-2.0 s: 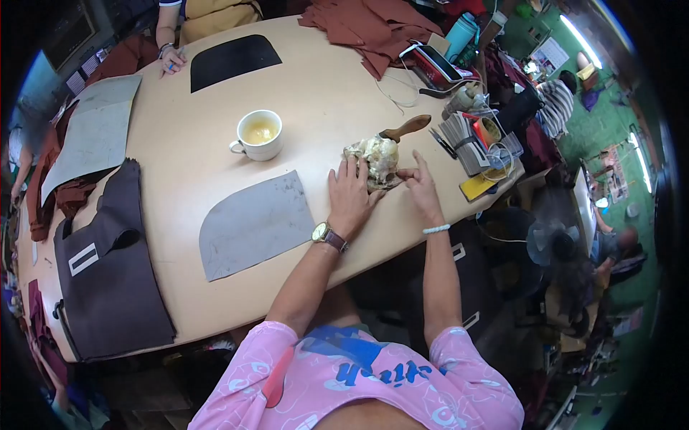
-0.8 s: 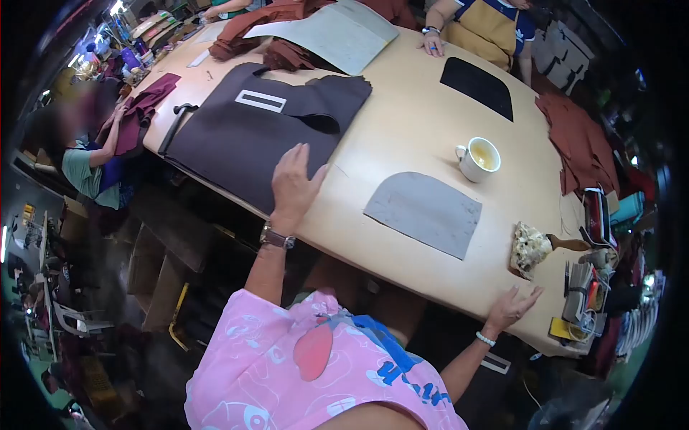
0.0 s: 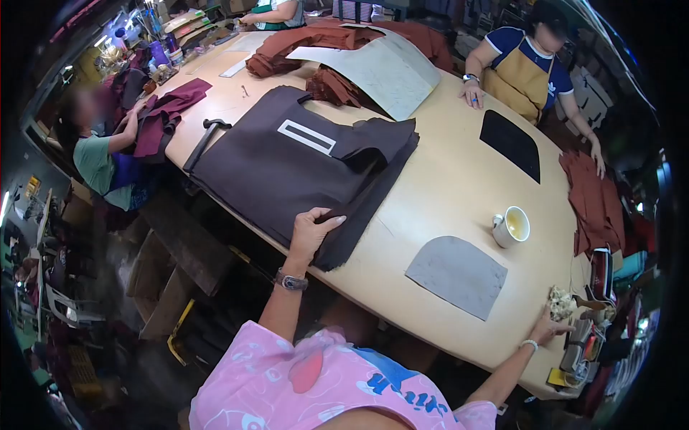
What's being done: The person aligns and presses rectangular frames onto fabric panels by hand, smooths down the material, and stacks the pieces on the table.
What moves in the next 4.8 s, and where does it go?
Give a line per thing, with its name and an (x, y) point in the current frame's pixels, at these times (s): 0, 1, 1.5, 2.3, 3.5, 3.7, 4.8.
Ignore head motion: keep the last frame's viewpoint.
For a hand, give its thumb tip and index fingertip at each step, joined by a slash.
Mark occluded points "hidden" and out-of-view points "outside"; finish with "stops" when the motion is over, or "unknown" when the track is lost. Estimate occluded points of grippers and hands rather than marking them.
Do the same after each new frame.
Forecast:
dark fabric panel with white rectangular frame: (293, 172) (322, 195) (308, 210) (438, 308) (454, 305) (457, 304) (450, 307)
left hand: (340, 217)/(339, 216) (282, 125)/(295, 126) (380, 267)/(376, 270) (421, 303)/(426, 273) unknown
right hand: (551, 304)/(572, 328) (365, 169)/(411, 157) (400, 230)/(438, 201) (518, 322)/(535, 313) (493, 228)/(509, 226) (495, 225)/(509, 228) (488, 320)/(488, 293)

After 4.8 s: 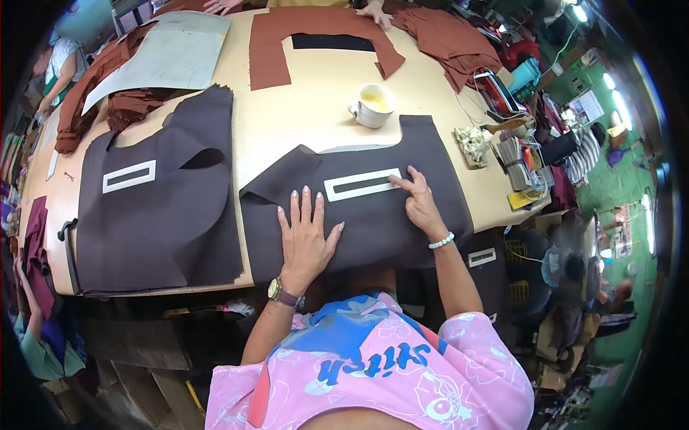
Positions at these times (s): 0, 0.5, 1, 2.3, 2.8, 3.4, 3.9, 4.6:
dark fabric panel with white rectangular frame: (364, 215) (364, 215) (364, 215) (364, 215) (381, 216) (417, 227) (481, 318) (481, 317)
left hand: (339, 226)/(318, 196) (339, 226)/(319, 197) (327, 223)/(306, 191) (311, 221)/(291, 192) (275, 196)/(257, 166) (243, 166)/(251, 166) (457, 283)/(449, 284) (445, 294)/(444, 297)
right hand: (412, 200)/(394, 177) (404, 200)/(403, 179) (409, 193)/(396, 168) (354, 205)/(328, 186) (444, 171)/(458, 142) (465, 158)/(484, 149) (513, 334)/(527, 330) (524, 286)/(533, 280)

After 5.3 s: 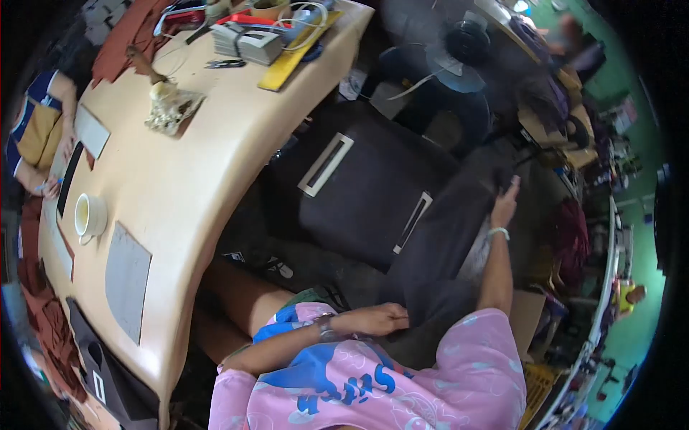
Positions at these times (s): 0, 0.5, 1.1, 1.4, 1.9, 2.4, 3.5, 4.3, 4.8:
dark fabric panel with white rectangular frame: (447, 247) (455, 273) (371, 215) (377, 219) stops
dark fabric panel with white rectangular frame: (113, 382) (113, 382) (113, 382) (113, 382) (113, 382) (113, 382) (113, 395) (152, 318) (158, 308)
left hand: (410, 321)/(397, 328) (408, 309)/(393, 322) (305, 264)/(309, 268) (284, 254)/(287, 254) (137, 320)/(136, 302) (104, 354)/(100, 359) (111, 371)/(107, 365) (141, 343)/(122, 338) (117, 373)/(86, 359)
right hand: (502, 187)/(519, 174) (520, 170)/(535, 155) (394, 110)/(405, 91) (362, 119)/(385, 94) (141, 268)/(119, 228) (138, 289)/(112, 262) (77, 338)/(62, 317) (146, 191)/(138, 161) (146, 190)/(142, 162)

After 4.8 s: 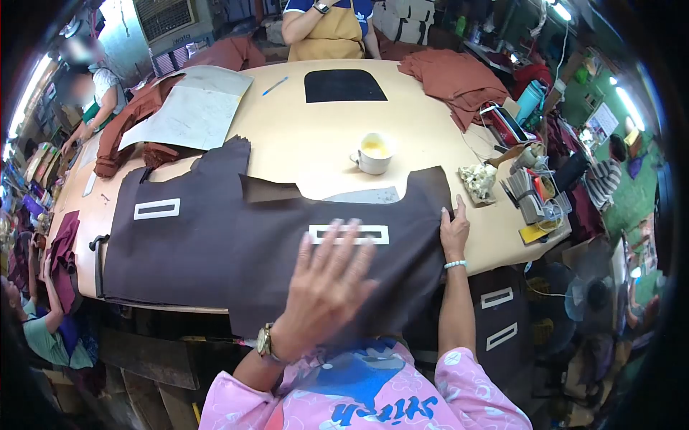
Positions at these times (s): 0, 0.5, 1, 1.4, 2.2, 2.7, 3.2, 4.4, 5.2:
dark fabric panel with white rectangular frame: (344, 263) (345, 268) (346, 266) (353, 283) (359, 259) (366, 259) stops
left hand: (372, 284)/(368, 241) (319, 268)/(299, 243) (320, 273)/(301, 248) (328, 287)/(308, 262) (326, 241)/(313, 208) (342, 245)/(321, 211) stops
right hand: (444, 210)/(459, 195) (445, 209)/(457, 196) (439, 210)/(453, 195) (447, 216)/(460, 199) (444, 171)/(465, 152) (351, 160)/(374, 148) (398, 92)/(400, 69) (497, 169)/(490, 149) (475, 191)/(495, 175)

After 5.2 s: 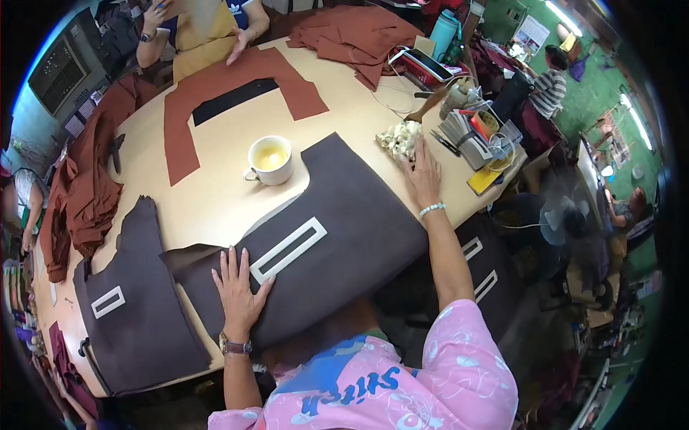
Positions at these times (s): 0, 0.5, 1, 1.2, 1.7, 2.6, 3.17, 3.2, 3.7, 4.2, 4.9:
right hand: (401, 157)/(420, 132) (410, 162)/(419, 153) (388, 154)/(382, 125) (280, 175)/(270, 146) (247, 187)/(277, 158) outside (341, 242)/(312, 228) (341, 243)/(313, 230) (333, 241)/(319, 218) (334, 238)/(312, 215) (284, 274)/(261, 255)

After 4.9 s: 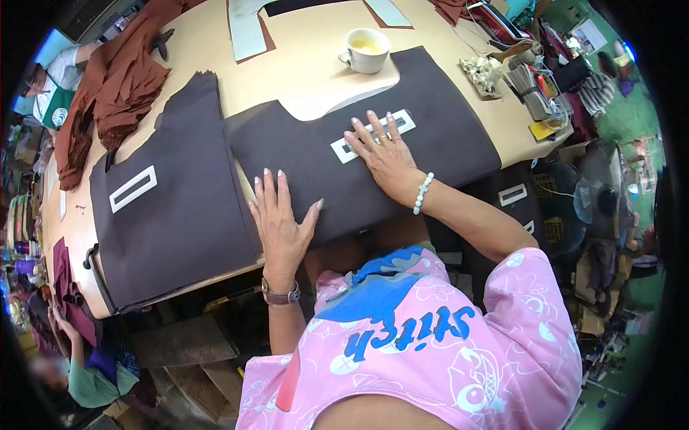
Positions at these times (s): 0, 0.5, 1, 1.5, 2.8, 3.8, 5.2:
dark fabric panel with white rectangular frame: (366, 172) (366, 172) (374, 168) (381, 166) (509, 258) (512, 279) (574, 239)
left hand: (316, 205)/(279, 172) (311, 206)/(281, 186) (273, 170)/(261, 170) (267, 161)/(257, 162) (486, 232)/(506, 214) (484, 277)/(497, 255) (239, 176)/(222, 160)
right hand: (369, 157)/(348, 132) (366, 165)/(337, 158) (449, 103)/(463, 79) (442, 89)/(461, 73) (555, 274)/(568, 273) (555, 242)/(568, 235) (419, 161)/(438, 127)

